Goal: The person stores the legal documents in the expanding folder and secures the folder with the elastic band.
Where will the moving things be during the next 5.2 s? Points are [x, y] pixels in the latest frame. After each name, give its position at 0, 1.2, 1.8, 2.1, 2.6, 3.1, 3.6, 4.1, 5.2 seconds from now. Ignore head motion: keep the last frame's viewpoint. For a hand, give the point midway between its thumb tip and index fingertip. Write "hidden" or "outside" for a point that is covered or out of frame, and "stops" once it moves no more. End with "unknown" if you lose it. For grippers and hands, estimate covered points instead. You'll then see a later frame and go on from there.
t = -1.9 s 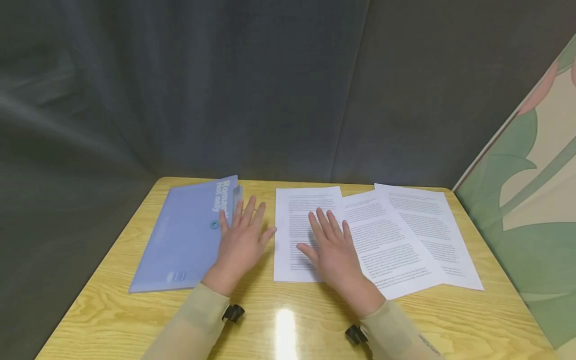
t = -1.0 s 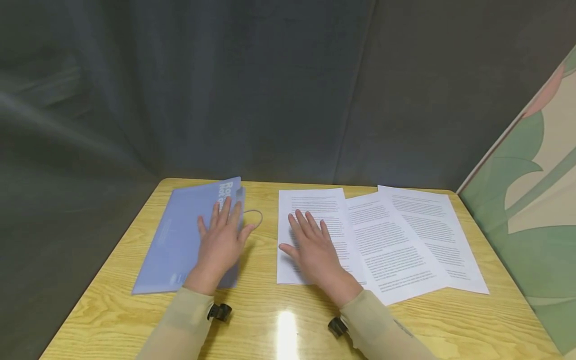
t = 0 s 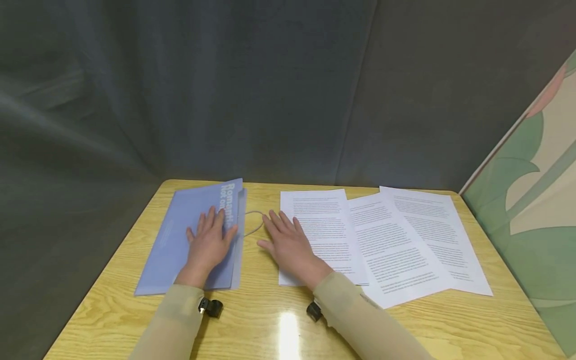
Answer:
blue expanding folder: [193, 239] [195, 239] [204, 235] [211, 234] [224, 233] [236, 232] stops
printed paper document: [316, 235] [316, 235] [315, 235] [318, 236] [331, 239] [338, 238] stops
right hand: [268, 228] [261, 237] [271, 244] [278, 247] [290, 248] [296, 246] stops

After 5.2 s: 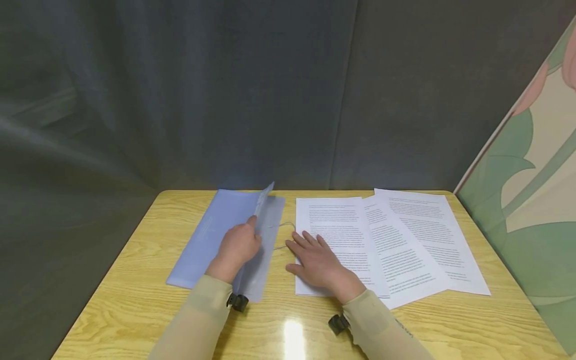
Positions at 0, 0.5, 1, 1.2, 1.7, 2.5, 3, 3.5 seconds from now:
blue expanding folder: [231, 241] [234, 240] [239, 241] [239, 241] [244, 240] stops
left hand: [261, 226] [246, 226] [234, 219] [234, 218] [237, 204] [242, 203] stops

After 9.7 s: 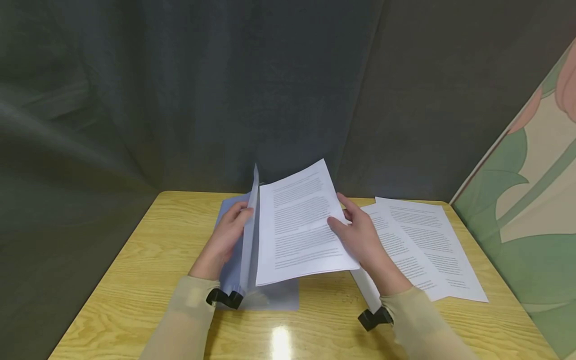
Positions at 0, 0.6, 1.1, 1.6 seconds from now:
printed paper document: [301, 224] [289, 226] [277, 228] [274, 230]
right hand: [339, 205] [323, 206] [309, 211] [306, 212]

